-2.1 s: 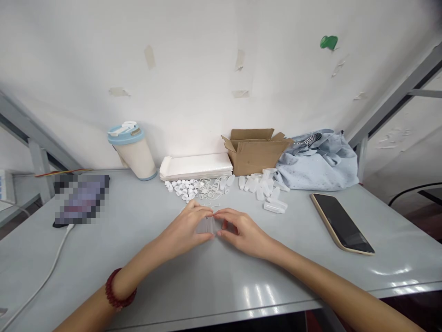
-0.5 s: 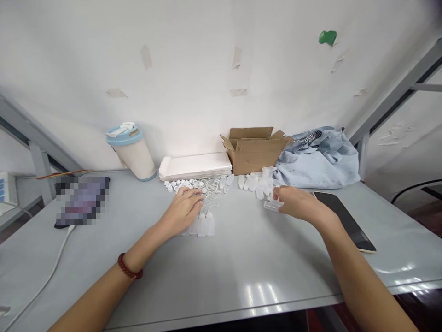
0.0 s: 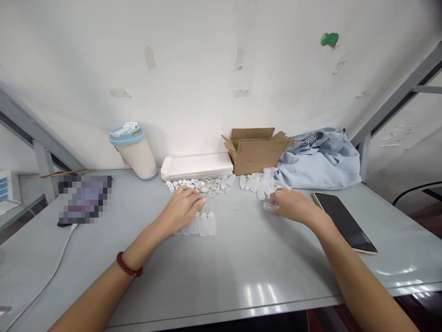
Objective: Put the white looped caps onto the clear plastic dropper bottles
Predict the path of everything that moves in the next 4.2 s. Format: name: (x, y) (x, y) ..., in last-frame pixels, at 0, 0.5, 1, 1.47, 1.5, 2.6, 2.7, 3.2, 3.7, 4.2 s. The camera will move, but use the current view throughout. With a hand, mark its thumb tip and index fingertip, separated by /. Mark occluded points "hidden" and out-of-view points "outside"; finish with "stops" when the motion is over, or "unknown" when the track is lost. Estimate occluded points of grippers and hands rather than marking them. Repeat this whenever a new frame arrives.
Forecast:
clear plastic dropper bottle: (271, 207) (261, 196) (249, 202) (245, 204) (244, 204) (228, 209) (228, 207) (230, 204) (229, 206) (228, 218)
white looped cap: hidden hidden hidden hidden hidden hidden hidden (227, 197) (218, 208) (217, 210)
left hand: (204, 200)/(204, 206) (198, 193)/(202, 200) (201, 201)/(204, 203) (205, 201)/(206, 208) (205, 201)/(206, 208) (220, 216)/(223, 193) (223, 221)/(227, 196) (222, 225)/(230, 200) (215, 212)/(221, 212) (221, 215)/(221, 218)
right hand: (281, 209)/(278, 210) (254, 198)/(254, 195) (246, 204)/(245, 200) (241, 206)/(243, 201) (240, 206)/(242, 201) (229, 214)/(228, 199) (228, 214)/(226, 199) (231, 210)/(225, 196) (230, 213)/(226, 202) (225, 225)/(223, 211)

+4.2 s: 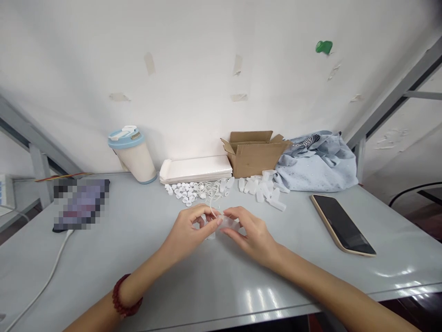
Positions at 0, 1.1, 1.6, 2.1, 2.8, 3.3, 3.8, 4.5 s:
clear plastic dropper bottle: (227, 221) (225, 218) (220, 226) (218, 227) (221, 230) stops
clear plastic dropper bottle: hidden hidden hidden hidden hidden (242, 185) (243, 187) (232, 215)
white looped cap: hidden hidden hidden hidden hidden hidden (218, 186) (228, 215)
left hand: (221, 218)/(220, 221) (229, 233)/(227, 212) (224, 234)/(225, 215) (219, 237)/(221, 219) (215, 210)/(218, 207) (227, 200)/(222, 205) (216, 191)/(221, 193) (226, 209)/(227, 209)
right hand: (225, 229)/(222, 215) (224, 217)/(226, 214) (225, 220)/(221, 221) (225, 227)/(220, 227) (244, 197)/(242, 193) (246, 193)/(238, 186) (248, 191)/(240, 187) (228, 224)/(227, 219)

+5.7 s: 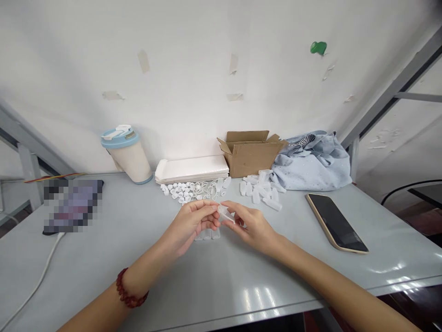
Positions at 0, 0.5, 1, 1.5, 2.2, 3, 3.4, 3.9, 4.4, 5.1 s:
clear plastic dropper bottle: (226, 214) (224, 214) (227, 208) (229, 210) (229, 216) (224, 226) stops
white looped cap: (219, 208) (218, 207) (222, 204) (228, 202) (229, 205) (223, 215) hidden hidden hidden (221, 216)
left hand: (218, 205)/(221, 210) (220, 210)/(220, 213) (218, 214)/(221, 208) (226, 222)/(231, 207) (228, 223)/(231, 204) (226, 234)/(227, 219) (224, 235)/(227, 220) (223, 235)/(226, 218) (215, 198)/(216, 197) (208, 185)/(209, 190)
right hand: (227, 221)/(219, 206) (227, 224)/(219, 206) (227, 217)/(226, 207) (229, 213)/(226, 206) (228, 212)/(234, 206) (228, 220)/(227, 223) (228, 223)/(227, 223) (227, 223)/(226, 224) (246, 192)/(242, 187) (242, 196)/(241, 192)

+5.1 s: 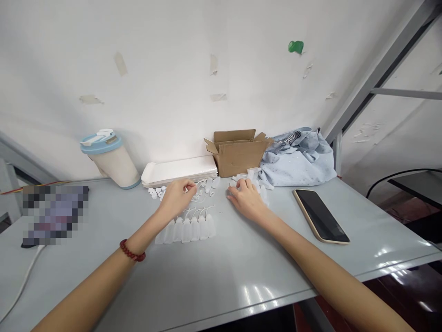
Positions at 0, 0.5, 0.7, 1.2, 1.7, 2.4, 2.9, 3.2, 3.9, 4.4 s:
clear plastic dropper bottle: (231, 192) (231, 190) (217, 194) (209, 204) (209, 205) (204, 211) (205, 213) (205, 214) (210, 213) (210, 218)
white looped cap: (195, 188) (194, 197) (196, 196) (204, 206) (208, 208) (207, 210) (209, 211) (211, 209) (214, 204) (216, 206)
left hand: (195, 187)/(197, 192) (193, 198)/(195, 203) (195, 198)/(195, 203) (201, 207)/(203, 214) (204, 211)/(205, 217) (209, 212)/(209, 215) (209, 214)/(209, 224) (210, 210)/(202, 226) (218, 219)/(217, 202) (218, 224)/(220, 208)
right hand: (231, 196)/(231, 191) (231, 191)/(229, 188) (226, 195)/(226, 191) (221, 207)/(218, 201) (220, 207)/(216, 202) (218, 215)/(208, 208) (217, 215)/(209, 210) (215, 218)/(209, 213) (215, 204)/(210, 208) (220, 200)/(217, 204)

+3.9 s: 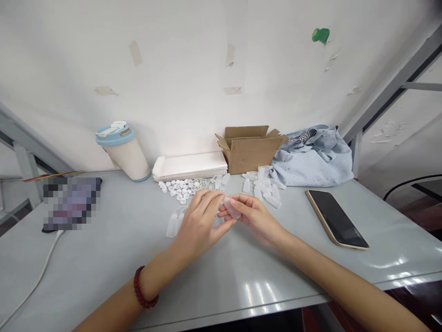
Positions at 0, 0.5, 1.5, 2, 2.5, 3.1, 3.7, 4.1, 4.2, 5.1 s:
clear plastic dropper bottle: (232, 208) (227, 214) (226, 222) stops
clear plastic dropper bottle: hidden hidden hidden (225, 179) (226, 178) (233, 184) (220, 208) (223, 206) (223, 206) (226, 210)
white looped cap: (226, 200) (227, 202) (226, 208) stops
white looped cap: hidden hidden hidden hidden hidden (202, 190) (215, 199) (220, 199) (220, 199) (226, 199)
left hand: (230, 215)/(229, 199) (229, 220)/(232, 204) (229, 230)/(232, 216) (199, 196)/(206, 195) (217, 195)/(226, 197) (201, 192)/(208, 191) (212, 203)/(215, 199) (214, 207)/(224, 203) (215, 207)/(224, 202) (224, 216)/(228, 199)
right hand: (229, 200)/(223, 204) (232, 197)/(228, 200) (231, 209)/(229, 212) (234, 205)/(233, 207) (228, 178)/(223, 177) (230, 188)/(228, 188) (221, 216)/(221, 205) (224, 213)/(219, 199) (224, 212)/(219, 199) (225, 208)/(223, 201)

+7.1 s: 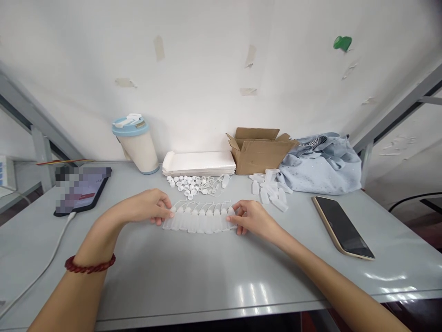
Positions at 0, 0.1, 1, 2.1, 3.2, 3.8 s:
clear plastic dropper bottle: hidden hidden hidden (241, 195) (229, 201) (227, 204)
white looped cap: hidden hidden hidden (181, 186) (218, 195) (222, 197)
left hand: (175, 216)/(171, 217) (174, 216)/(169, 216) (177, 216)/(173, 219) (184, 191)/(177, 199) (220, 195)/(216, 191) (220, 196)/(221, 199)
right hand: (227, 218)/(232, 214) (226, 218)/(231, 214) (231, 217)/(233, 210) (239, 195)/(239, 194) (234, 208)/(229, 201) (233, 212)/(227, 204)

